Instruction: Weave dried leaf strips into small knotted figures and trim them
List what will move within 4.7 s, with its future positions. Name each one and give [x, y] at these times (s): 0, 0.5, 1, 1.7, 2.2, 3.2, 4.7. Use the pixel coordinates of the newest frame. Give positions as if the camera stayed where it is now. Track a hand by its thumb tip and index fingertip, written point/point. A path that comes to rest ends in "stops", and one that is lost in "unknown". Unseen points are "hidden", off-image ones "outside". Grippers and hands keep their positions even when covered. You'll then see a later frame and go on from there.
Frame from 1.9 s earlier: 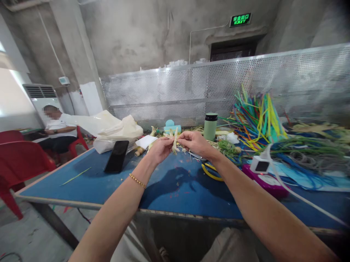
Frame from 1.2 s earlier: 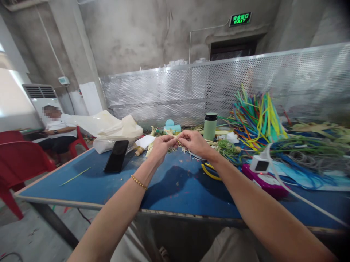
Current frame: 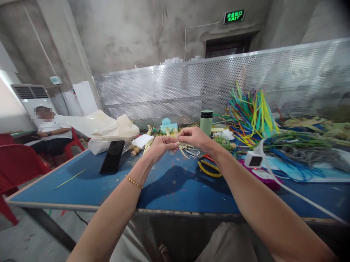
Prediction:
left hand: [181, 145]/[179, 144] [179, 144]/[176, 141] [180, 144]/[176, 141] [172, 133]/[173, 137] unknown

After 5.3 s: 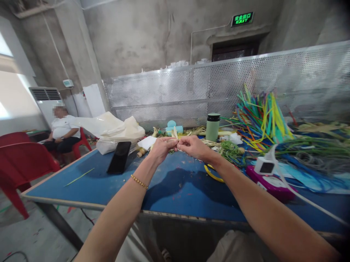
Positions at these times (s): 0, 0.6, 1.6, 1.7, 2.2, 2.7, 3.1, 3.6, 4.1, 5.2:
right hand: [180, 147]/[183, 151] [179, 143]/[185, 149] [180, 141]/[181, 144] [180, 141]/[181, 144] [181, 136]/[184, 140] [180, 139]/[184, 143] stops

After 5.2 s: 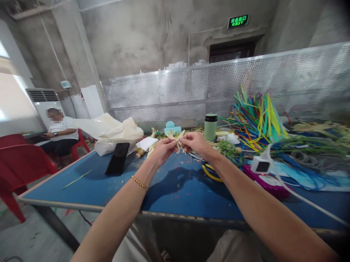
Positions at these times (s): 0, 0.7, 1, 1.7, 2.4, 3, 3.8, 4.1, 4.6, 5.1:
left hand: [180, 142]/[178, 144] [179, 144]/[177, 144] [179, 144]/[177, 146] [185, 148]/[182, 150] [186, 149]/[183, 150] [180, 142]/[178, 147] [181, 142]/[176, 145] [181, 143]/[178, 146] [179, 142]/[176, 142] [179, 141]/[175, 142]

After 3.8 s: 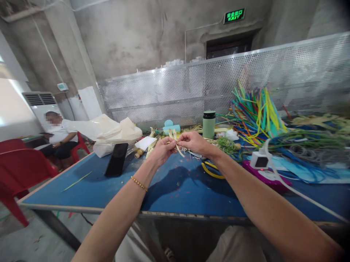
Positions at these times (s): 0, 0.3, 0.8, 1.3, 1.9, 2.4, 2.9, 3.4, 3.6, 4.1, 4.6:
right hand: [178, 144]/[179, 146] [178, 141]/[179, 143] [178, 142]/[175, 144] [178, 142]/[177, 144] [176, 142]/[177, 144] [176, 141]/[175, 144] [176, 137]/[181, 141] [176, 136]/[182, 140] [176, 136]/[182, 139] [175, 140]/[177, 141] [175, 142]/[177, 143]

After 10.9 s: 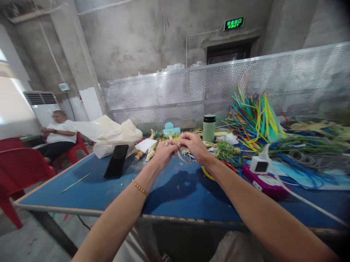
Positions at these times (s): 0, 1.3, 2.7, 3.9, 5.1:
pale dried leaf strip figure: [178, 146] [178, 143] [180, 139] [189, 132] [177, 136]
left hand: [181, 148]/[179, 147] [182, 143]/[180, 146] [182, 148]/[184, 145] [181, 151]/[183, 156] [180, 141]/[181, 144]
right hand: [178, 140]/[182, 143] [181, 141]/[180, 144] [180, 137]/[183, 141] [185, 132]/[189, 135] [179, 138]/[180, 140]

